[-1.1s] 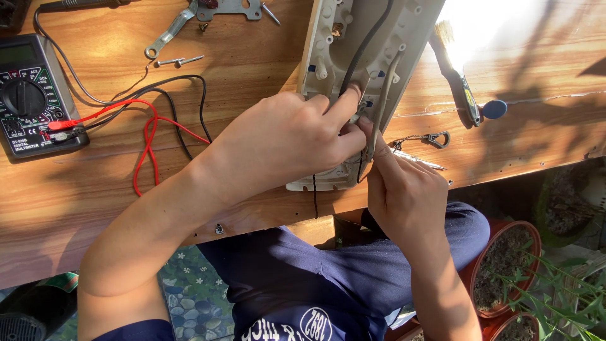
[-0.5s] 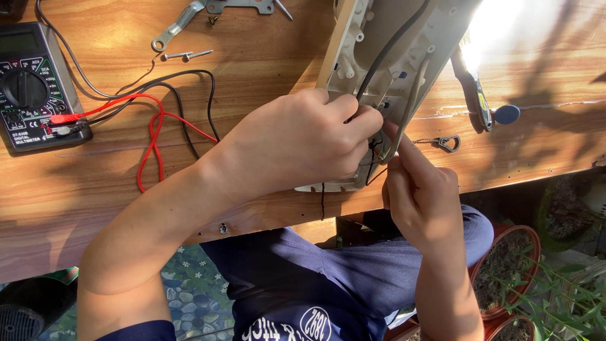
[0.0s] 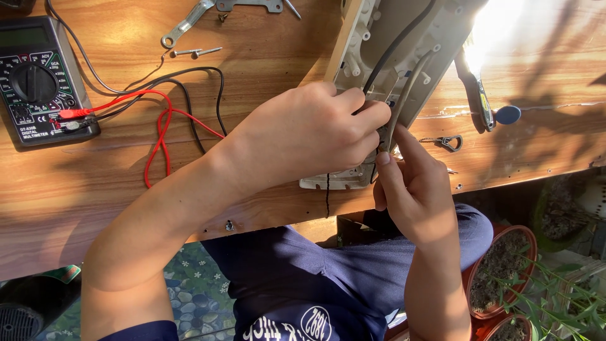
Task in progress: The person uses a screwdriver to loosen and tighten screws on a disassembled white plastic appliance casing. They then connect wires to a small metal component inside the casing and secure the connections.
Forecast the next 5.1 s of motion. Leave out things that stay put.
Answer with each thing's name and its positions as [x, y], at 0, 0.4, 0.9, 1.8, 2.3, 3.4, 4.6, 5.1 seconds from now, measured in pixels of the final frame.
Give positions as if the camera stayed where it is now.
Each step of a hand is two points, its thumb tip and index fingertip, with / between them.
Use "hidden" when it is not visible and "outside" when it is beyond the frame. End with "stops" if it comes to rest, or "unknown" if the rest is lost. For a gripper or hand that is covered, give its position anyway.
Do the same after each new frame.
white plastic appliance casing: [390, 80] [390, 80] [388, 78] [389, 76] [387, 77] [381, 76] [381, 65] [381, 66]
black cord with clip: [445, 143] [445, 143] [445, 143] [445, 143] [445, 143] [445, 143] [355, 184] [358, 183]
left hand: [345, 109]/[335, 144] [348, 113]/[336, 140] [368, 113]/[367, 119] [357, 102]/[348, 130] [352, 101]/[354, 126] [370, 104]/[365, 130] [358, 93]/[362, 113] [355, 93]/[365, 112]
right hand: [383, 156]/[374, 123] [368, 161]/[388, 121] [388, 131]/[386, 118] [382, 130]/[404, 165] [378, 127]/[408, 168] [396, 179]/[412, 159] [371, 213]/[366, 185] [363, 210]/[366, 183]

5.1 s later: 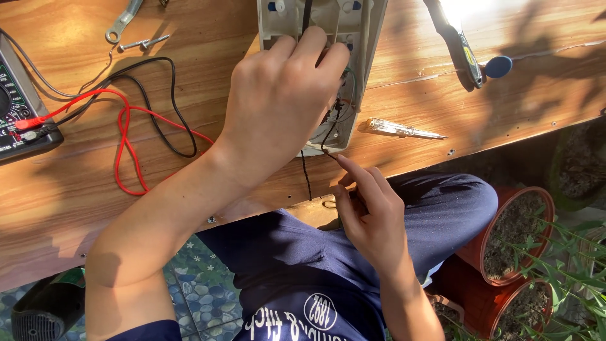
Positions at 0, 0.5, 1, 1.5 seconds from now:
black cord with clip: [336, 160] [347, 178] [353, 150] hidden
right hand: [340, 187]/[339, 159] [345, 192]/[350, 180] [350, 160]/[345, 152] [338, 171]/[337, 142]

